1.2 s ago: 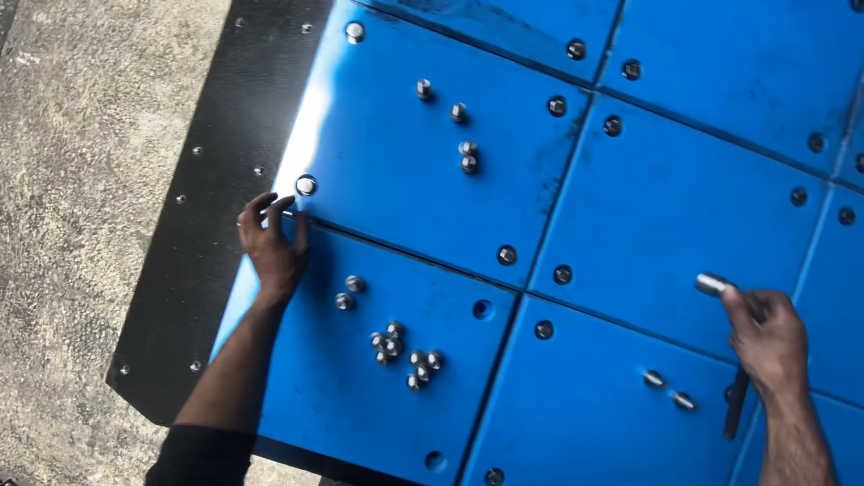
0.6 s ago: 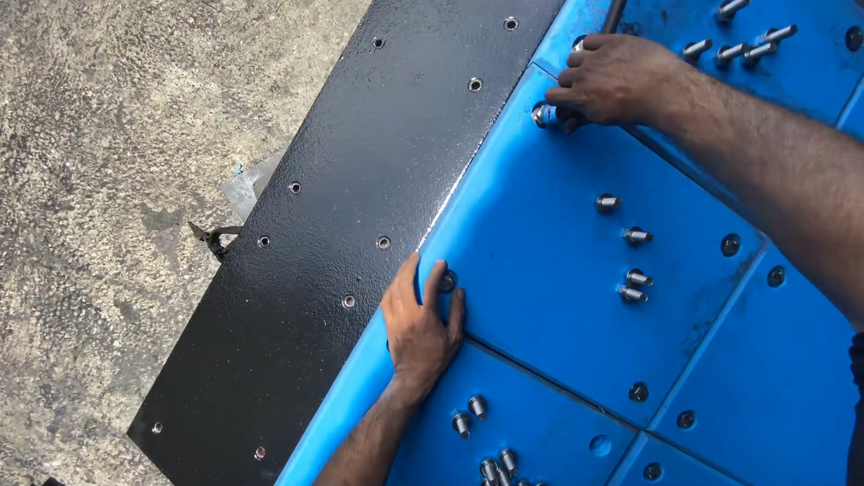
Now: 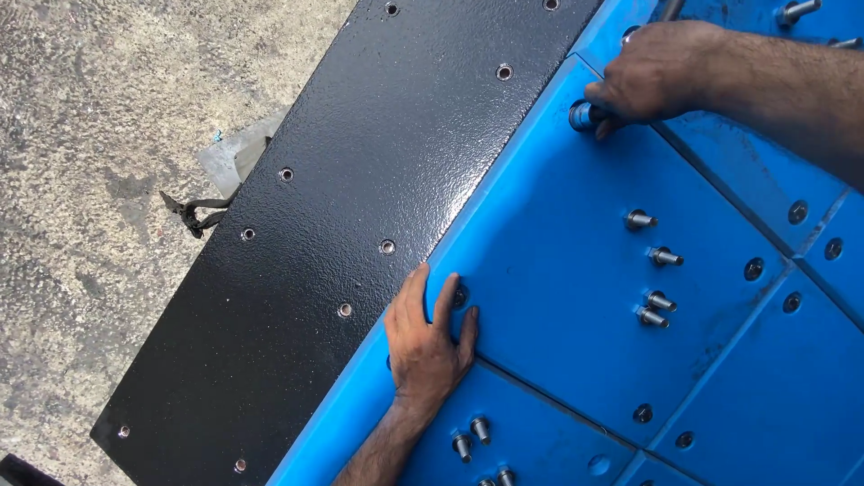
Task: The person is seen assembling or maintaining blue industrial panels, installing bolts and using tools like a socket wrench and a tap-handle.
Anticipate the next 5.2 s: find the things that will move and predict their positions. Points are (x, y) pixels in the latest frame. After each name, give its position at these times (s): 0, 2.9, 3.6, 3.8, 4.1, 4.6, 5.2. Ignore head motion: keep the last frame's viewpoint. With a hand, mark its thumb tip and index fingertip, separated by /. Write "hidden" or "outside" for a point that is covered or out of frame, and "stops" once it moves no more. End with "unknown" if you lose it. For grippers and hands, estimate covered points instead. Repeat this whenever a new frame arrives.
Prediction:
L-shaped socket wrench: (653, 34) (671, 86) (630, 131) (618, 144) (599, 164) (736, 241) (651, 444)
steel hex bolt: (579, 116) (569, 112) (565, 106) (564, 104) (561, 101) (569, 115) hidden
left hand: (472, 313)/(449, 273) (472, 303)/(452, 267) (466, 295)/(447, 260) (467, 301)/(449, 267) (466, 298)/(447, 264) (459, 298)/(442, 266) (432, 324)/(409, 293)
right hand: (617, 107)/(621, 93) (716, 35)/(743, 79) unknown

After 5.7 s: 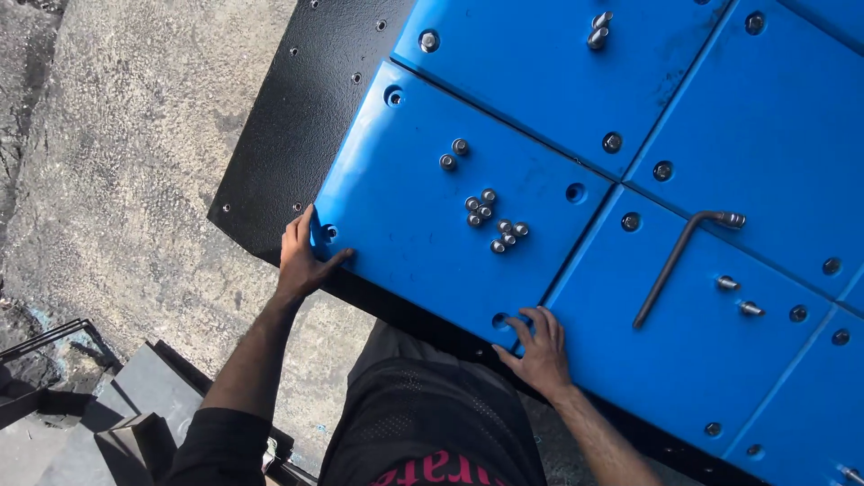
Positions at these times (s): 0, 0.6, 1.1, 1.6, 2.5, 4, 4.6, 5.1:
blue square panel: (463, 205) (456, 191) (470, 171) (472, 171) (465, 172) (466, 165) (456, 170) (453, 173)
left hand: (349, 248)/(305, 201) (327, 243)/(330, 203) (327, 228)/(336, 202) (329, 228)/(338, 198) (319, 215)/(325, 188) (328, 219)/(315, 183) (314, 219)/(312, 188) (311, 216)/(316, 189)
right hand: (502, 342)/(516, 315) (483, 326)/(504, 309) (489, 322)/(511, 304) (492, 322)/(513, 305) (471, 317)/(496, 309) (487, 305)/(505, 290) (472, 310)/(493, 300) (471, 310)/(495, 298)

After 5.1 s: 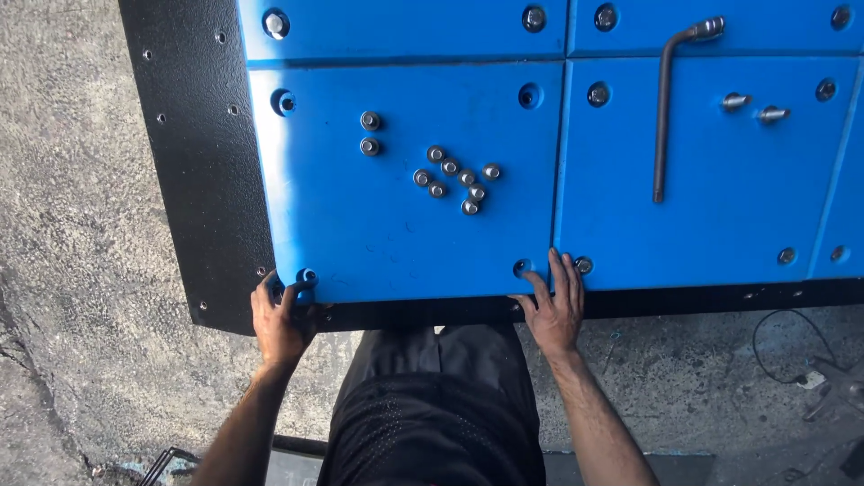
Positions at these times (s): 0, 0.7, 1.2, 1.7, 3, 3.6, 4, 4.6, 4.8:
blue square panel: (412, 184) (413, 180) (418, 178) (415, 169) (441, 140) (427, 169) (386, 224) (367, 247) (384, 263)
left hand: (317, 304)/(304, 281) (322, 299)/(309, 277) (326, 296)/(312, 275) (327, 297)/(314, 274) (354, 272)/(328, 242) (337, 286)/(318, 264) (377, 341)/(370, 335) (356, 350)/(345, 337) (343, 349)/(318, 347)
right hand: (511, 293)/(526, 271) (510, 290)/(528, 269) (512, 284)/(532, 264) (517, 279)/(534, 258) (535, 256)/(563, 235) (510, 305)/(525, 285) (446, 382)/(445, 359) (498, 337)/(503, 304) (488, 376)/(494, 348)

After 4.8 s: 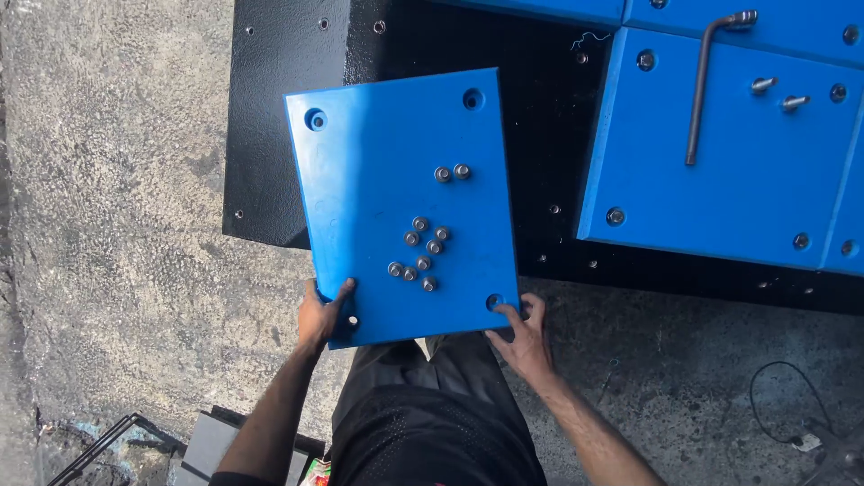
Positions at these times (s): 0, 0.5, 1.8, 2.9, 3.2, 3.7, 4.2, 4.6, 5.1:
blue square panel: (404, 209) (453, 217) (427, 131) (423, 126) (423, 121) (473, 110) (468, 106) (452, 139) (445, 177)
left hand: (352, 283)/(327, 286) (359, 234)/(319, 207) (306, 213)/(293, 202) (311, 231)/(315, 208) (314, 226)/(318, 203) (339, 214)/(325, 182) (346, 209)/(330, 184) (324, 244)/(306, 203) (302, 263)/(296, 230)
right hand: (489, 336)/(497, 307) (430, 363)/(443, 354) (531, 241)/(502, 260) (517, 251)/(521, 227) (520, 246)/(526, 225) (543, 240)/(553, 219) (546, 242)/(560, 219) (532, 277)/(544, 252) (512, 309)/(522, 283)

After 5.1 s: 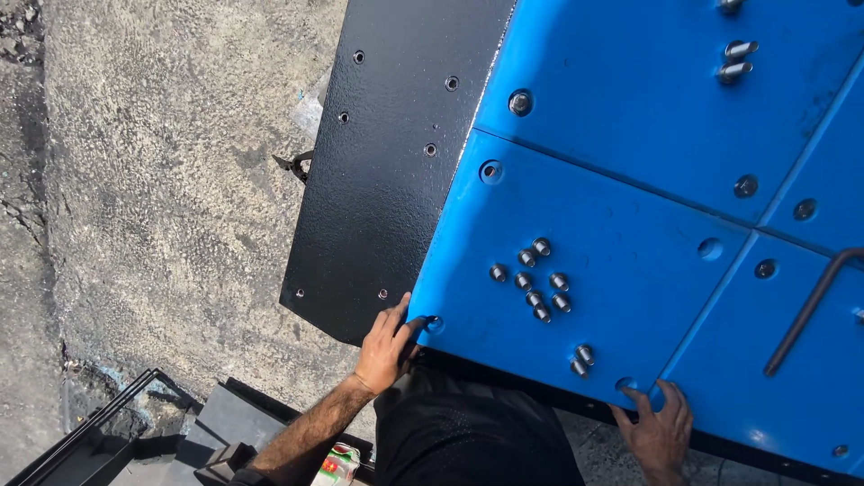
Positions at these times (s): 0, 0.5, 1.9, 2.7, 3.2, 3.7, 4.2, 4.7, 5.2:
blue square panel: (578, 273) (589, 276) (536, 231) (512, 226) (537, 222) (538, 225) (616, 236) (602, 239) (604, 233)
steel bolt with washer: (579, 367) (579, 367) (579, 367) (579, 367) (579, 367) (579, 367) (620, 323) (678, 398) (635, 389)
left hand: (418, 344)/(420, 313) (447, 304)/(430, 259) (428, 139)/(397, 145) (383, 121)/(358, 121) (426, 121)/(394, 126) (414, 119)/(385, 114) (456, 307)/(438, 265) (461, 323)/(460, 297) (471, 314)/(458, 284)
right hand: (611, 410)/(629, 390) (608, 417)/(624, 395) (584, 366)/(597, 347) (549, 360)/(563, 341) (585, 363)/(594, 341) (586, 369)/(595, 346) (574, 327)/(594, 306) (620, 375)/(628, 366) (609, 366)/(611, 350)

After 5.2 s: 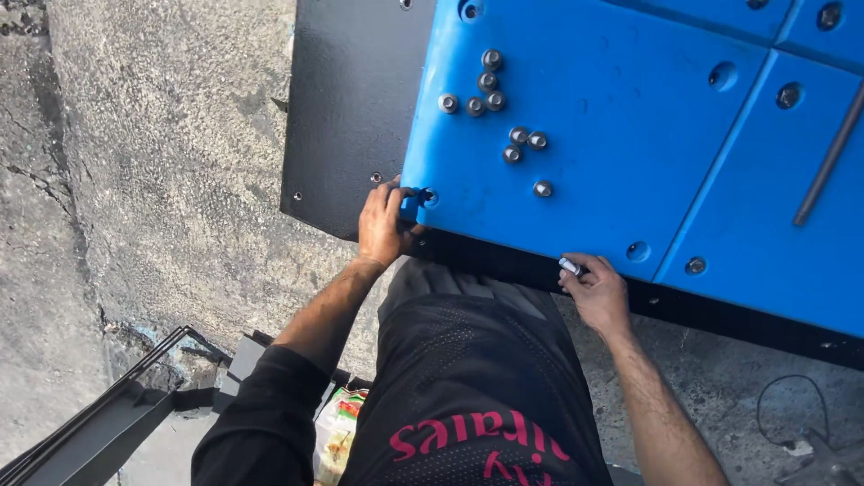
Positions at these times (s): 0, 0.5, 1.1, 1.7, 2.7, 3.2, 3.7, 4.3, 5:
steel bolt with washer: (571, 267) (474, 162) outside (426, 6) (453, 20) (454, 21) (459, 25) (449, 8) (449, 8)
steel bolt with washer: (448, 103) (448, 103) (448, 103) (448, 103) (448, 103) (448, 103) (448, 103) (438, 94) (444, 183)
left hand: (426, 221)/(408, 186) (433, 209)/(420, 177) (408, 236)/(414, 210) (411, 242)/(419, 220) (418, 229)/(421, 205) (418, 230)/(422, 201) (421, 228)/(425, 197) (434, 214)/(417, 174) (435, 209)/(417, 169)
right hand: (563, 269)/(566, 255) (500, 180)/(508, 161) (479, 40)/(475, 17) (474, 53)/(457, 41) (465, 41)/(487, 37) (469, 35)/(492, 16) (472, 22)/(507, 44) (451, 100)/(453, 91) (451, 193)/(455, 177)

